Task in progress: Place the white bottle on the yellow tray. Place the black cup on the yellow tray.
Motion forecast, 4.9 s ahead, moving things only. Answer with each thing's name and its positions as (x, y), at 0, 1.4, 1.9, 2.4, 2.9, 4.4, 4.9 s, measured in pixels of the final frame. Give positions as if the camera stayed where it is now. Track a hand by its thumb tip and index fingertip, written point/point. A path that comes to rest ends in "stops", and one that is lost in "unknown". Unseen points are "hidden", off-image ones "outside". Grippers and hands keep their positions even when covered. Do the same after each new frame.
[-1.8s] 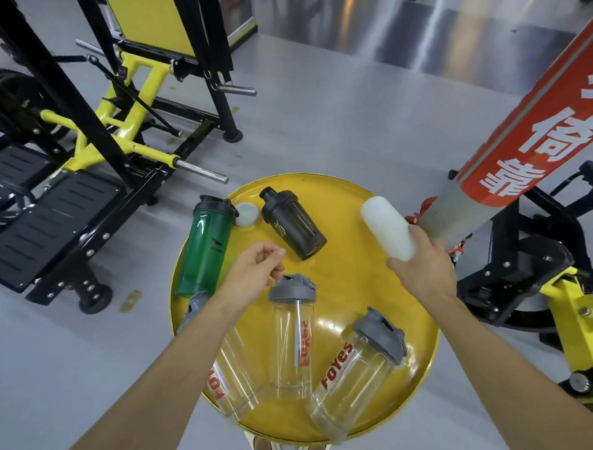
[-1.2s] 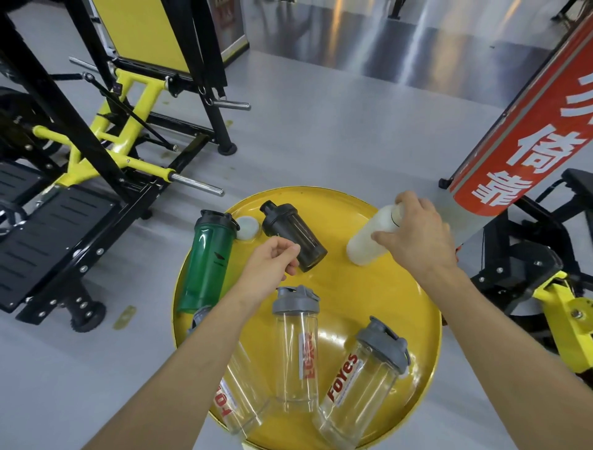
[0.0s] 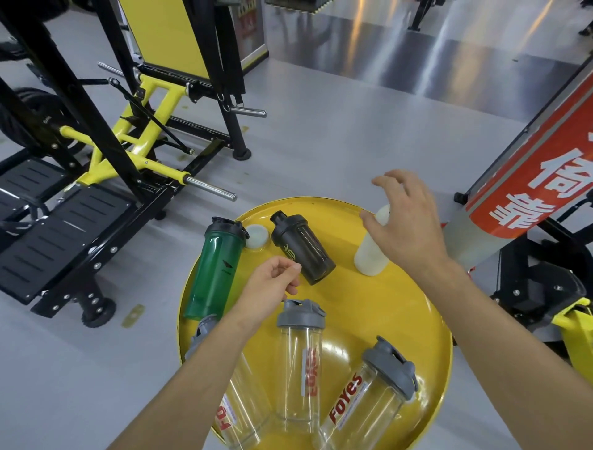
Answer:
black shaker cup: (303, 248) (307, 234) (323, 239) (318, 238) (326, 237) (334, 237) (334, 237)
green shaker cup: (216, 269) (216, 269) (216, 269) (216, 269) (216, 269) (216, 269) (222, 256)
left hand: (296, 265)/(299, 269) (277, 276)/(279, 280) (283, 283)/(285, 288) (289, 282)/(290, 287) (292, 284)/(294, 289) (261, 268)/(262, 271) (231, 256)/(224, 239)
right hand: (364, 212)/(377, 182) (296, 249)/(314, 210) (309, 257)/(340, 224) (309, 255)/(320, 209) (324, 254)/(326, 220) (297, 273)/(298, 259) (299, 291)/(300, 277)

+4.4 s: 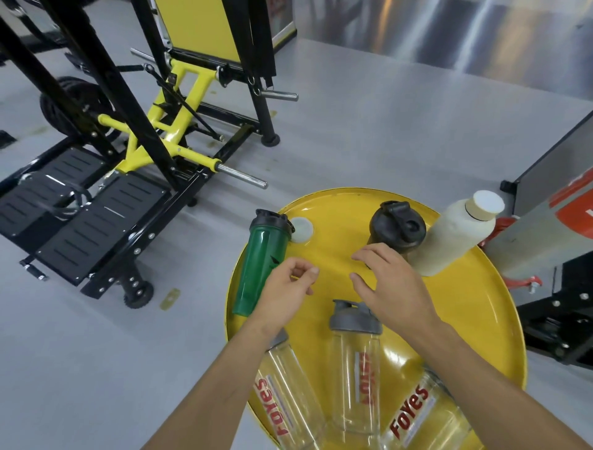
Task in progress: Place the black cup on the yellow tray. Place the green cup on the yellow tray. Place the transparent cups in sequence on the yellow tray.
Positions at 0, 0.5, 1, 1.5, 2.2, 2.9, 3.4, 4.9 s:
green shaker cup: (262, 261) (268, 251) (268, 253) (293, 238) (332, 219) (343, 219) stops
left hand: (315, 267)/(315, 270) (281, 253)/(273, 234) (292, 262)/(250, 228) (313, 254)/(285, 213) (354, 241)/(319, 200) (364, 243)/(326, 202) (363, 244)/(325, 200) (303, 337)/(273, 308)
right hand: (354, 274)/(354, 259) (355, 293)/(355, 277) (362, 295)/(361, 281) (374, 295)/(374, 283) (385, 299)/(384, 284) (389, 298)/(389, 283) (391, 302)/(391, 287) (373, 333)/(372, 322)

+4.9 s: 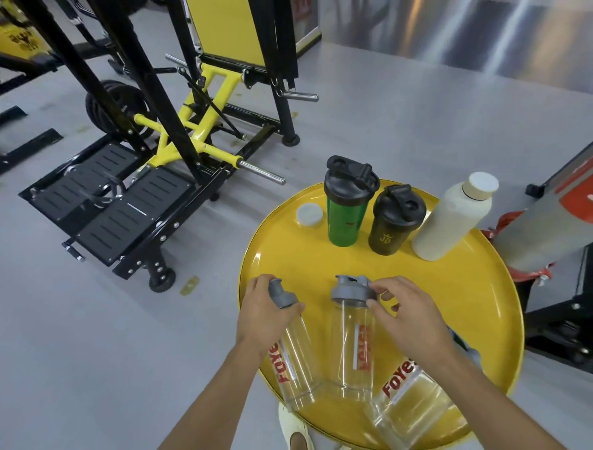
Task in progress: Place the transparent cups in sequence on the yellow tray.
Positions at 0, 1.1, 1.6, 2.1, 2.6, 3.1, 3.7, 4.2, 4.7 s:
clear shaker cup with gray lid: (291, 351) (322, 251) (329, 252) (324, 252) stops
clear shaker cup with gray lid: (352, 336) (352, 336) (352, 336) (352, 336) (356, 336) (355, 336) (374, 297) (382, 266) (381, 261)
left hand: (306, 303)/(280, 278) (341, 249)/(322, 215) (353, 263)/(329, 227) (345, 268)/(315, 219) (339, 273)/(299, 217) (298, 293)/(290, 263) (304, 304)/(303, 284) (313, 313)/(314, 296) (320, 314)/(322, 299)
right hand: (370, 302)/(369, 291) (391, 311)/(391, 299) (383, 313)/(386, 298) (362, 305)/(390, 276) (351, 302)/(384, 273) (346, 303)/(377, 279) (365, 282)/(399, 251) (369, 277)/(406, 240) (366, 279)/(407, 236)

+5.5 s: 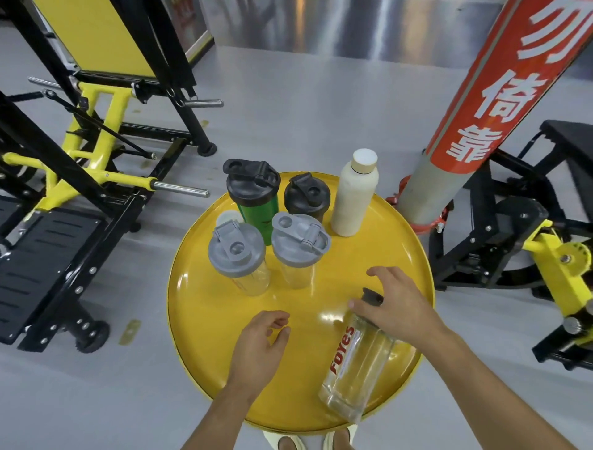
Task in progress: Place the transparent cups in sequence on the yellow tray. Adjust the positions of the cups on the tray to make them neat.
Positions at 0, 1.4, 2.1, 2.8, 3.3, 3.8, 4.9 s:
large clear FoYes shaker cup: (359, 357) (355, 282) (350, 255) (348, 247) (351, 244) (350, 245) (355, 242)
left hand: (286, 327)/(290, 315) (295, 323)/(297, 311) (294, 323)/(296, 312) (293, 322)/(295, 312) (290, 318)/(293, 308) (284, 316)/(287, 304) (260, 291)/(229, 268)
right hand: (347, 300)/(365, 270) (350, 273)/(372, 228) (344, 266)/(358, 217) (345, 263)/(353, 213) (350, 262)/(355, 210) (348, 265)/(355, 212) (317, 311)/(315, 301)

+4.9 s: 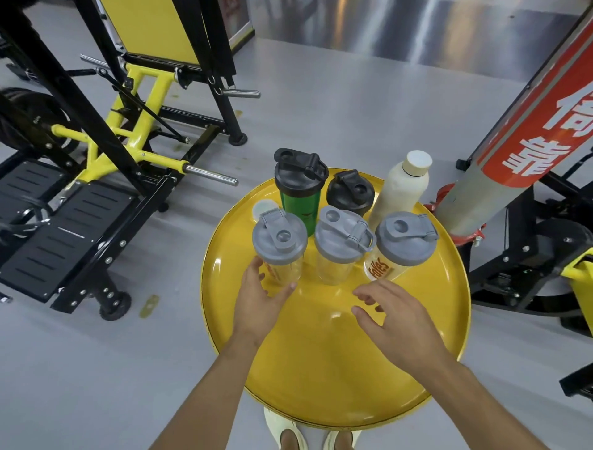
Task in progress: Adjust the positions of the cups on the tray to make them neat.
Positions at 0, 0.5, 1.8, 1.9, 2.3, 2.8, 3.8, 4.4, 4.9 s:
left hand: (295, 282)/(265, 256) (295, 272)/(273, 254) (309, 311)/(292, 283) (309, 311)/(293, 282) (300, 311)/(286, 284) (299, 314)/(284, 289) (302, 315)/(289, 289) (311, 313)/(301, 287) (323, 319)/(316, 290)
right hand: (354, 309)/(352, 298) (362, 312)/(361, 303) (380, 279)/(381, 272) (373, 260)/(374, 250) (332, 237)/(337, 206) (342, 233)/(336, 218) (358, 226)/(332, 234) (384, 219)/(365, 201) (397, 242)/(406, 216)

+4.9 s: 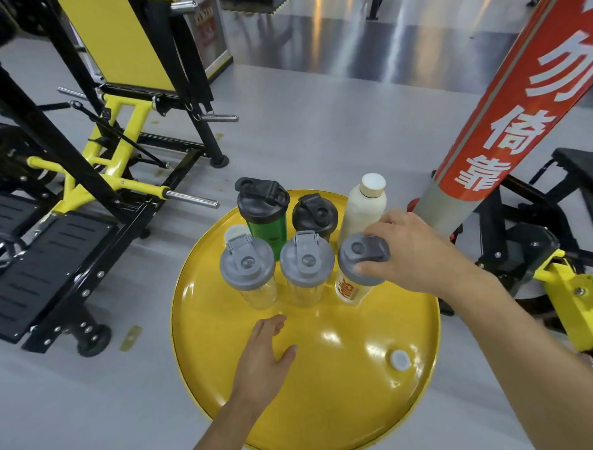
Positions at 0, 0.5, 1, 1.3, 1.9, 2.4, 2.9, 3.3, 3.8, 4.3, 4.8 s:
white bottle: (364, 209) (364, 209) (364, 209) (364, 209) (364, 209) (364, 209) (360, 211) (360, 210) (357, 211) (353, 213) (352, 216)
left hand: (294, 344)/(286, 315) (296, 350)/(287, 322) (297, 347)/(286, 319) (295, 348)/(284, 319) (293, 345)/(282, 317) (289, 342)/(277, 315) (293, 337)/(282, 311) (295, 334)/(285, 310) (297, 327)/(286, 302) (294, 324)/(284, 298) (292, 323)/(283, 297)
right hand: (354, 265)/(364, 237) (343, 258)/(365, 246) (355, 267)/(356, 246) (357, 271)/(349, 247) (370, 279)/(351, 255) (355, 233)/(360, 211) (360, 195)/(374, 169) (358, 193)/(374, 185) (356, 192)/(374, 187) (351, 194)/(368, 187) (350, 202)/(369, 177)

